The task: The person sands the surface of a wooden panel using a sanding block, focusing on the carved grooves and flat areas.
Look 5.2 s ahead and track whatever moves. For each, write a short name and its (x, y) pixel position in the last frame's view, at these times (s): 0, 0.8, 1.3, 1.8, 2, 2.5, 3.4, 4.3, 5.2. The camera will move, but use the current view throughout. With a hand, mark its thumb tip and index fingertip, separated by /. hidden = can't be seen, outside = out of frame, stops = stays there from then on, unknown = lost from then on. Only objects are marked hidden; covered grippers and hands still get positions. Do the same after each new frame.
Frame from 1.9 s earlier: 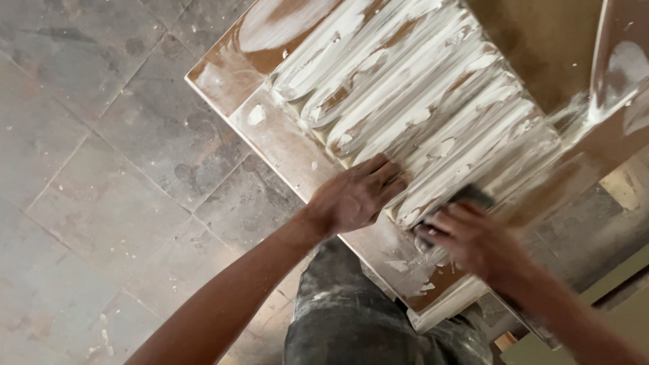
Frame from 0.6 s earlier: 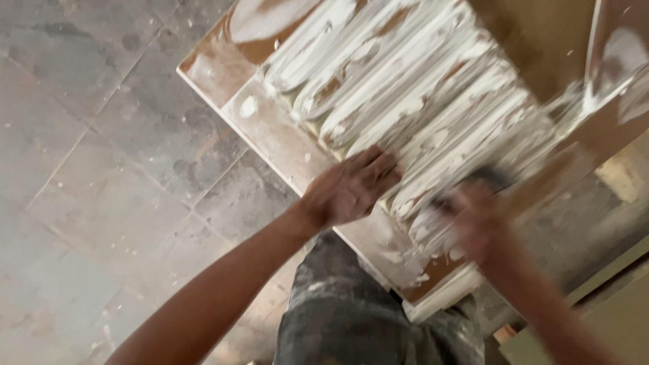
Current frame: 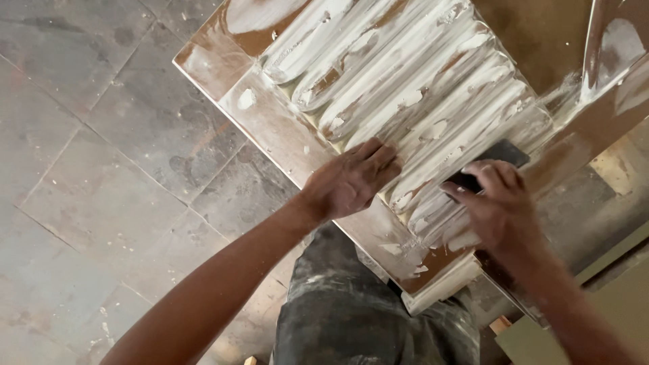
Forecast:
dark gray sanding block: (487, 169) (448, 205) (475, 174) (450, 203) (463, 185) (451, 197) (474, 184) (450, 193) (495, 195)
right hand: (453, 212)/(438, 190) (429, 226)/(421, 212) (448, 205)/(427, 196) (431, 242)/(414, 228) (433, 221)/(422, 212) (436, 225)/(417, 213) (458, 220)/(453, 218) (441, 197)/(442, 178) (498, 181)/(552, 166)

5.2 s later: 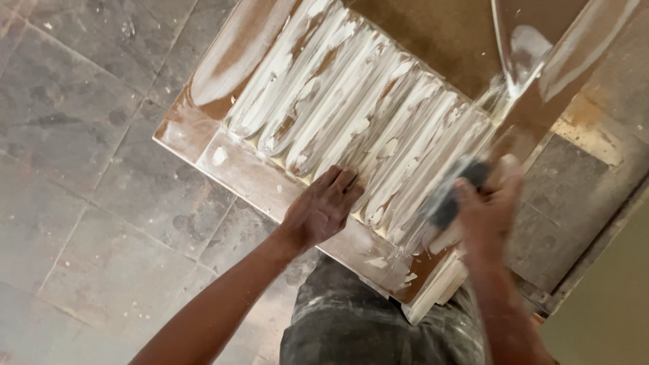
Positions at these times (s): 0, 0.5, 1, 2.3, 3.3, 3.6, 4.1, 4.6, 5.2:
dark gray sanding block: (457, 195) (412, 194) (413, 182) (455, 126) (415, 165) hidden hidden hidden (404, 189)
left hand: (343, 198)/(360, 183) (371, 146)/(381, 139) (370, 147)/(374, 140) (370, 147)/(374, 140) (370, 146)/(374, 141) (370, 149)/(374, 142) (370, 146)/(374, 140) (371, 141)/(377, 133) (371, 146)/(375, 139)
right hand: (455, 182)/(499, 159) (395, 206)/(416, 178) (417, 174)/(429, 150) (441, 148)/(470, 121) (379, 160)/(426, 140) (423, 100)/(468, 83) (415, 109)/(466, 89) (409, 123)/(456, 105) (386, 182)/(411, 152)

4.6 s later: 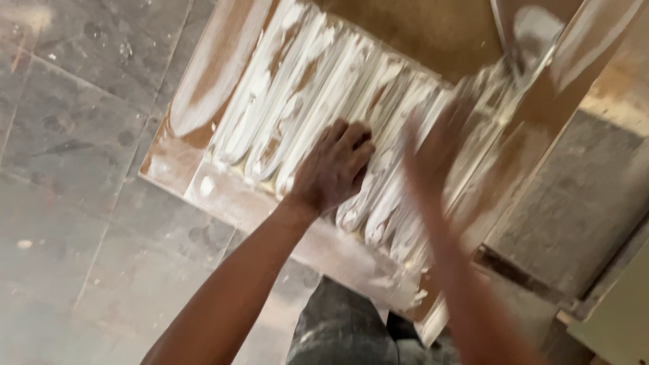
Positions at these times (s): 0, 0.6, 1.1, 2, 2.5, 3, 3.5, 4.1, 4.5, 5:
dark gray sanding block: hidden (407, 203) (398, 200) (401, 193) (411, 190) (405, 202) (398, 200) (410, 171) (400, 180) (386, 207)
left hand: (364, 157)/(369, 149) (365, 162)/(368, 155) (367, 154)/(368, 148) (366, 160)/(368, 154) (379, 171)/(420, 168) (367, 218)/(383, 234) (369, 220)/(381, 235) (372, 211)/(386, 224) (371, 231)/(381, 237) (356, 232)/(364, 239)
right hand: (406, 130)/(456, 106) (387, 196)/(410, 163) (405, 190)/(422, 151) (369, 189)/(415, 159) (413, 190)/(441, 157) (453, 189)/(482, 165) (450, 185)/(480, 163) stops

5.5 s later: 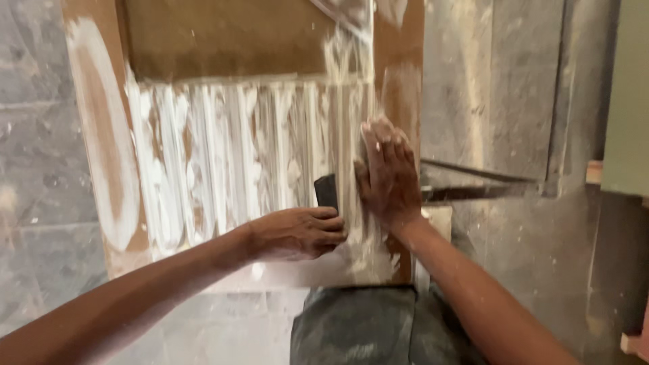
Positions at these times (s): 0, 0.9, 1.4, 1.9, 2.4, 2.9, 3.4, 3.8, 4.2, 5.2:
dark gray sanding block: (328, 201) (317, 172) (318, 189) (315, 175) (334, 198) hidden hidden hidden (317, 120) (322, 120)
left hand: (319, 235)/(322, 234) (324, 211)/(338, 209) (307, 217)/(344, 225) (314, 211)/(337, 216) (331, 227)/(341, 232) (313, 103)/(338, 80) (309, 205)/(316, 163) (336, 83)/(314, 48) (322, 150)/(317, 106) (337, 154)/(326, 111)
right hand: (354, 159)/(365, 125) (354, 155)/(364, 122) (355, 156)/(366, 123) (353, 154)/(363, 122) (355, 155)/(365, 123) (356, 158)/(362, 124) (351, 156)/(361, 124) (352, 150)/(357, 118) (332, 57)/(329, 40) (333, 60)/(332, 39)

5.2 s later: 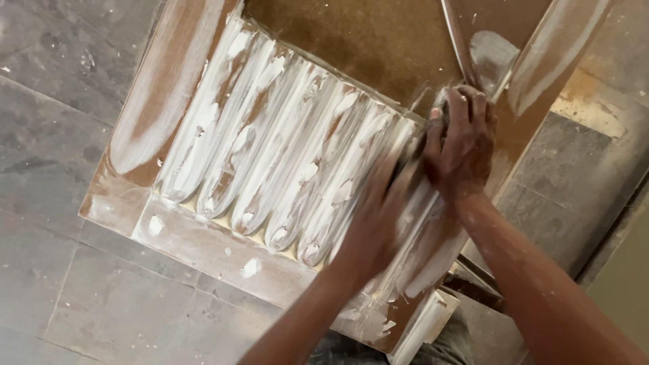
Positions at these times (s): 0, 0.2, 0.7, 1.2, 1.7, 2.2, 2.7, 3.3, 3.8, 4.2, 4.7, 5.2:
dark gray sanding block: (403, 162) (428, 125) (428, 109) (406, 123) (403, 124) (410, 121) (409, 117) (379, 184) (397, 169) (344, 248) (365, 215) (385, 182)
left hand: (397, 200)/(413, 157) (406, 166)/(424, 126) (407, 159)/(426, 122) (430, 146)/(443, 106) (409, 160)/(436, 118) (431, 145)/(443, 105) (430, 150)/(441, 109) (382, 207)/(419, 166) (385, 204)/(413, 160) (347, 260)/(337, 237) (289, 225)/(286, 215) (295, 222)/(290, 210)
right hand: (439, 112)/(448, 93) (442, 110)/(448, 89) (437, 110)/(448, 88) (478, 101)/(495, 76) (464, 102)/(475, 84) (466, 105)/(482, 82) (470, 103)/(480, 85) (490, 99)/(499, 80) (477, 102)/(485, 82) (363, 241)/(341, 229) (375, 232)/(354, 232) (381, 220)/(351, 225)

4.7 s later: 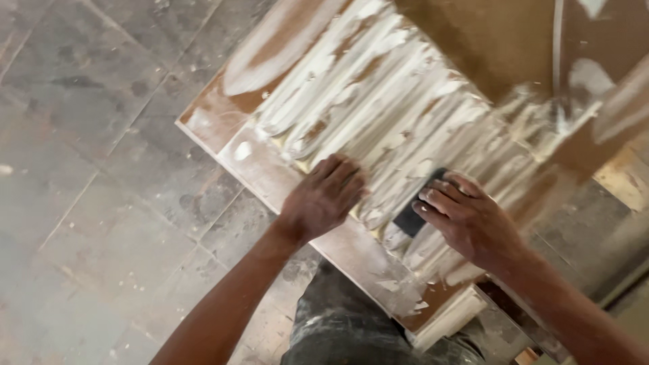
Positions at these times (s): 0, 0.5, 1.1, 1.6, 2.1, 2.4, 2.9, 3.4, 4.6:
dark gray sanding block: (423, 204) (452, 178) (423, 208) (433, 194) (425, 202) (438, 196) (433, 195) (440, 192) (477, 172)
left hand: (361, 190)/(362, 180) (366, 189)/(367, 176) stops
right hand: (428, 222)/(408, 217) (436, 213)/(405, 210) (417, 237)/(393, 224) (430, 218)/(402, 218) (422, 226)/(392, 223) (431, 226)/(403, 218) (444, 222)/(407, 214) (430, 224)/(406, 213) (444, 213)/(423, 204)

